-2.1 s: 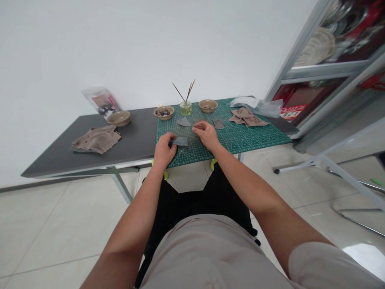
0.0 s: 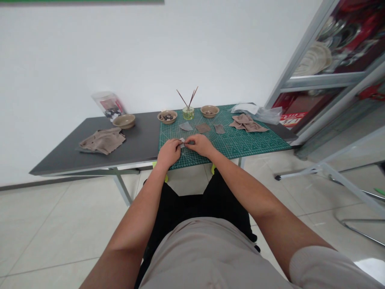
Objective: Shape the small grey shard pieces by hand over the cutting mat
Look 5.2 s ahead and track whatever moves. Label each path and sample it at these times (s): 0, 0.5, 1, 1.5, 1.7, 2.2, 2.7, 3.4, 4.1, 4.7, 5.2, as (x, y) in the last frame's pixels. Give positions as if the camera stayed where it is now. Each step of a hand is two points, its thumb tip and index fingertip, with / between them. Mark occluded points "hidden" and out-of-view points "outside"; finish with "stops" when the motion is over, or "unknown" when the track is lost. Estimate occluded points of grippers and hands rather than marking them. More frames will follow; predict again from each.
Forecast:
white-backed sandpaper square: (182, 143) (181, 143) (180, 143) (167, 134) stops
small dark stone piece: hidden hidden (192, 135) (192, 135) (191, 134) (188, 137) (189, 136) (187, 137) (181, 135) (178, 132) (184, 134)
light wooden brush: (193, 96) (193, 96) (193, 96) (193, 96) (193, 96) (193, 96) (193, 96) (193, 96) (191, 99) (215, 119) (210, 130)
left hand: (179, 146)/(184, 144) (178, 145)/(183, 146) (178, 146)/(176, 138) (166, 133)/(160, 125) (168, 135)/(165, 126) (188, 142)/(190, 135) (188, 143)/(190, 132) (189, 140)/(188, 137) (184, 136)/(183, 134) (180, 132)/(179, 131) (187, 138)/(184, 133)
right hand: (186, 145)/(184, 145) (185, 145)/(183, 146) (190, 135)/(192, 131) (192, 138)/(190, 135) (191, 138)/(189, 138) (191, 141)/(189, 138) (191, 140)/(190, 137) (192, 106)/(197, 101) (187, 96)/(189, 101) (215, 113)/(216, 116) (212, 123)/(213, 127)

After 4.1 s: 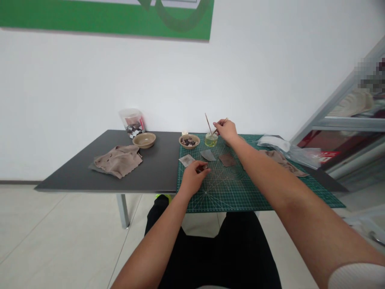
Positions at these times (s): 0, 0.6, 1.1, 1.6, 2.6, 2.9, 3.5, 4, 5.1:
small dark stone piece: (206, 167) (205, 165) (210, 167) (212, 172) (215, 174) stops
light wooden brush: (218, 127) (251, 158) (244, 169) (245, 170) (244, 170) (244, 172) (243, 173) (243, 166) (220, 124)
left hand: (210, 170)/(208, 166) (208, 166)/(205, 163) (214, 173)/(210, 166) (216, 176)/(212, 168) (218, 180)/(216, 173) (218, 180)/(216, 173) (219, 181)/(216, 175) (217, 179)/(215, 173) (213, 179)/(216, 175)
right hand: (214, 123)/(215, 129) (250, 151)/(251, 154) (246, 161)/(245, 165) (249, 162)/(247, 166) (253, 162)/(247, 165) (251, 162)/(246, 166) (249, 162)/(244, 168) (246, 163)/(250, 163) (215, 120)/(219, 123)

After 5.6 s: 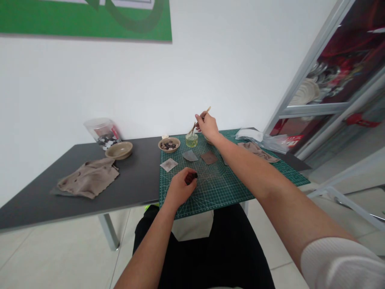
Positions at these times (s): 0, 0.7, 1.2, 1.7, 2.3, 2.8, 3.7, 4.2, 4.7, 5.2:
right hand: (196, 113)/(198, 117) (207, 108)/(205, 112) (201, 113)/(201, 118) (198, 113)/(198, 116) (196, 117)/(197, 119) (195, 117)/(195, 119) (189, 122)/(191, 124) (191, 114)/(193, 115) (189, 122)/(191, 123) (188, 126)/(189, 128)

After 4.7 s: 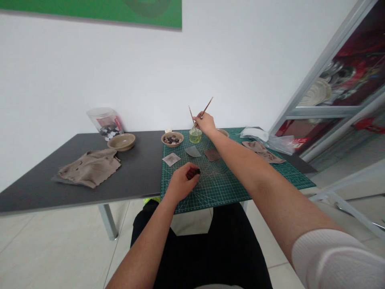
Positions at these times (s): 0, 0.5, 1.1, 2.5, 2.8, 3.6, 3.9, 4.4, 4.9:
light wooden brush: (203, 112) (201, 116) (201, 112) (203, 110) (201, 113) (197, 120) (194, 122) stops
dark-handled thin brush: (192, 117) (192, 117) (203, 107) (202, 103) (200, 105) (191, 119) stops
left hand: (197, 176)/(199, 171) (198, 176)/(200, 171) (198, 176)/(200, 171) (198, 176)/(199, 171) (198, 176)/(199, 171) (198, 176)/(199, 171) (197, 173)/(197, 169) (195, 169)/(190, 166) (199, 175)/(196, 169)
right hand: (194, 117)/(195, 119) (192, 122)/(193, 124) (196, 118)/(194, 121) (199, 112)/(200, 111) (198, 115)/(198, 115) (191, 125)/(195, 126) (192, 129)/(200, 122) (195, 170)/(200, 161) (194, 172)/(196, 171)

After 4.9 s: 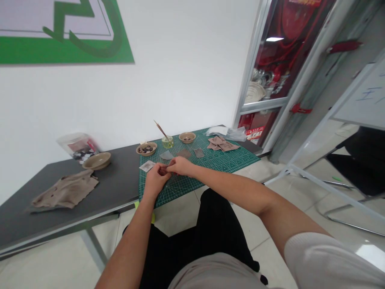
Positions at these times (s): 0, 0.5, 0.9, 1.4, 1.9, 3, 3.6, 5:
right hand: (166, 172)/(169, 171) (188, 138)/(190, 135) (187, 140)/(191, 137) (189, 141)/(193, 135) (191, 140)/(194, 136) (143, 154)/(143, 150) (143, 153)/(146, 151) (134, 146)/(137, 145)

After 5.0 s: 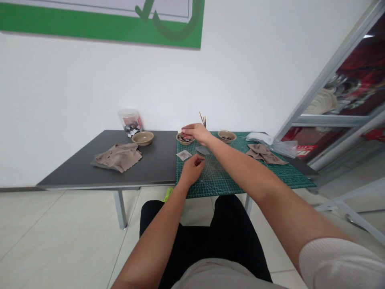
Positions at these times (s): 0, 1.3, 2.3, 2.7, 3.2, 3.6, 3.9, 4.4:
dark grey sandpaper piece: (238, 153) (238, 153) (242, 151) (211, 156) (215, 157) stops
right hand: (180, 131)/(182, 130) (226, 158)/(232, 151) (241, 155)/(242, 155) (208, 157)/(213, 160) (207, 161)/(214, 153) (204, 161)/(203, 160) stops

